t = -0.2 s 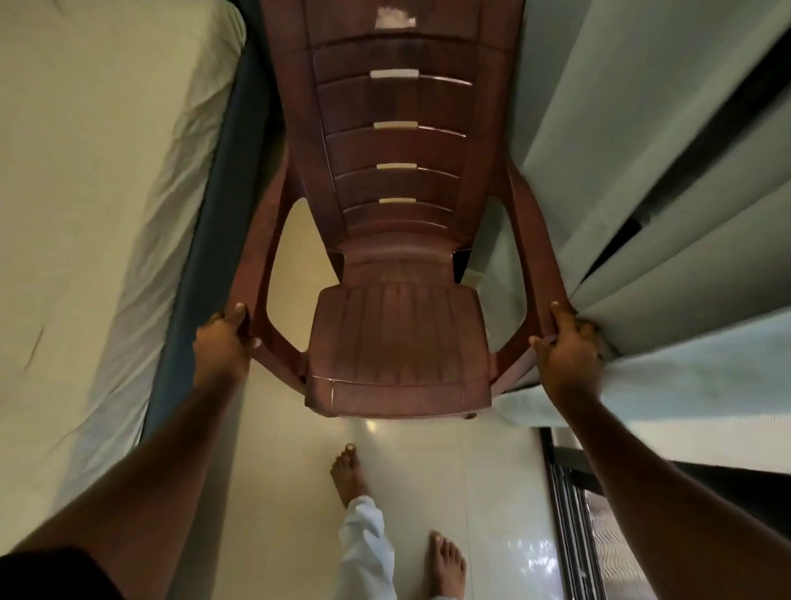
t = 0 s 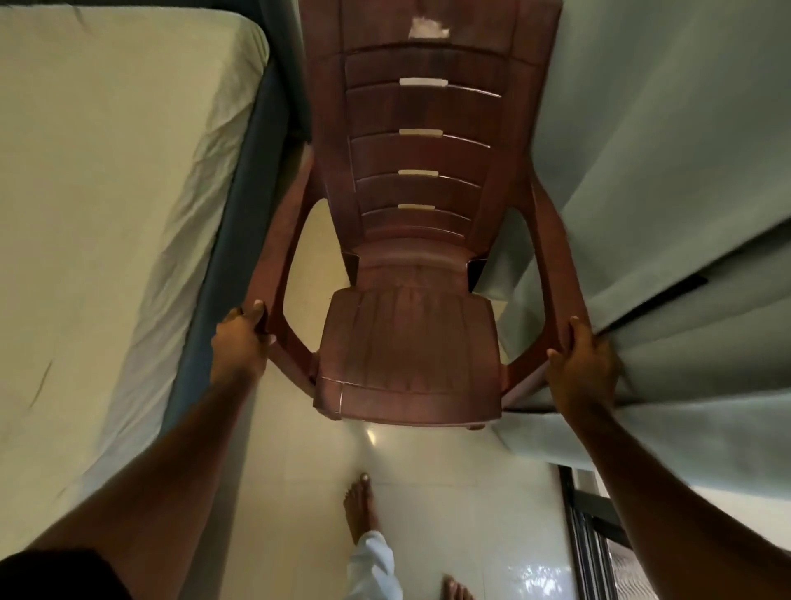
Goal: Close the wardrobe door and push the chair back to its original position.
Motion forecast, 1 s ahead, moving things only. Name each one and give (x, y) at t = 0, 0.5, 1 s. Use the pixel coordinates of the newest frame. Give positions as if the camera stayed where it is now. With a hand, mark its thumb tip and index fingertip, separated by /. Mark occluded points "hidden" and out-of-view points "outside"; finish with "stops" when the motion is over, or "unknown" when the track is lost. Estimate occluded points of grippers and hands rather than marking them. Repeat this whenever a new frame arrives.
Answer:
maroon plastic armchair: (413, 254) (380, 147) (373, 55)
left hand: (269, 338)/(257, 307) (252, 212)/(242, 191) (267, 118)/(256, 111)
right hand: (552, 353)/(576, 321) (496, 228)/(511, 212) (470, 124)/(483, 109)

